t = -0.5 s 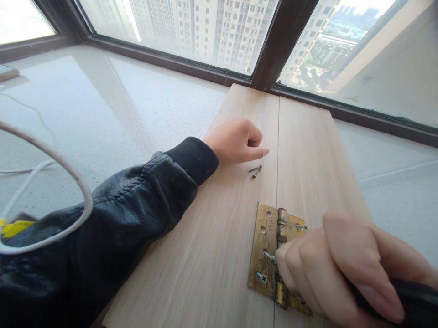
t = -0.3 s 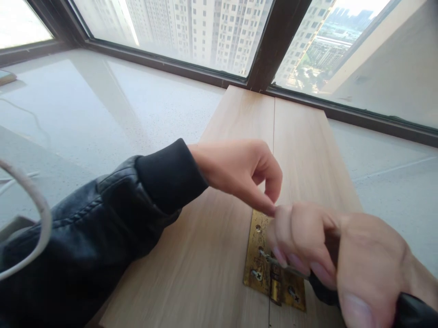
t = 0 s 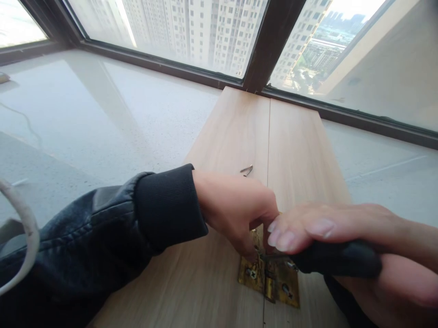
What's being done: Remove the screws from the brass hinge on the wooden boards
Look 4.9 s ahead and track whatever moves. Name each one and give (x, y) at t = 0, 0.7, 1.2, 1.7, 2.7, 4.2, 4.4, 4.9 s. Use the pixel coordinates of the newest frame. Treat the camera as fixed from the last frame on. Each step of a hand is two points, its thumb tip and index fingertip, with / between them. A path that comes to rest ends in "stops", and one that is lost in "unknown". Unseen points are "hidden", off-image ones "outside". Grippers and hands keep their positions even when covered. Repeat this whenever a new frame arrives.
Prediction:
black-handled screwdriver: (325, 259) (354, 214) (353, 219) (350, 219) (347, 221) stops
small metal screw: (259, 253) (260, 255) (260, 256) (260, 258) (259, 263) hidden hidden hidden
left hand: (253, 258)/(254, 253) (258, 274)/(266, 265) (262, 273)/(269, 264) (260, 264)/(258, 261) (259, 270)/(265, 271) (264, 262)/(259, 252) (263, 261)/(261, 254) (269, 258)/(260, 252)

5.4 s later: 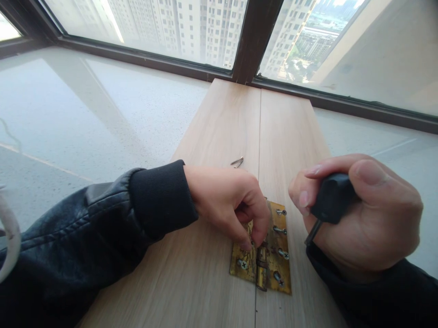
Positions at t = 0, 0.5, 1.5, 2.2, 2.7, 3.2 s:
black-handled screwdriver: (331, 202) (330, 203) (330, 202) (330, 204) (299, 199) (288, 256)
small metal screw: (251, 245) hidden hidden (233, 161) stops
left hand: (252, 255)/(255, 249) (253, 253)/(249, 239) (271, 237)/(248, 224) (234, 141)/(231, 143) (236, 153)/(235, 154) (239, 147)/(236, 151)
right hand: (344, 160)/(310, 175) (344, 161)/(310, 175) (343, 159)/(310, 175) (342, 162)/(307, 176) (331, 164)/(285, 172) unknown

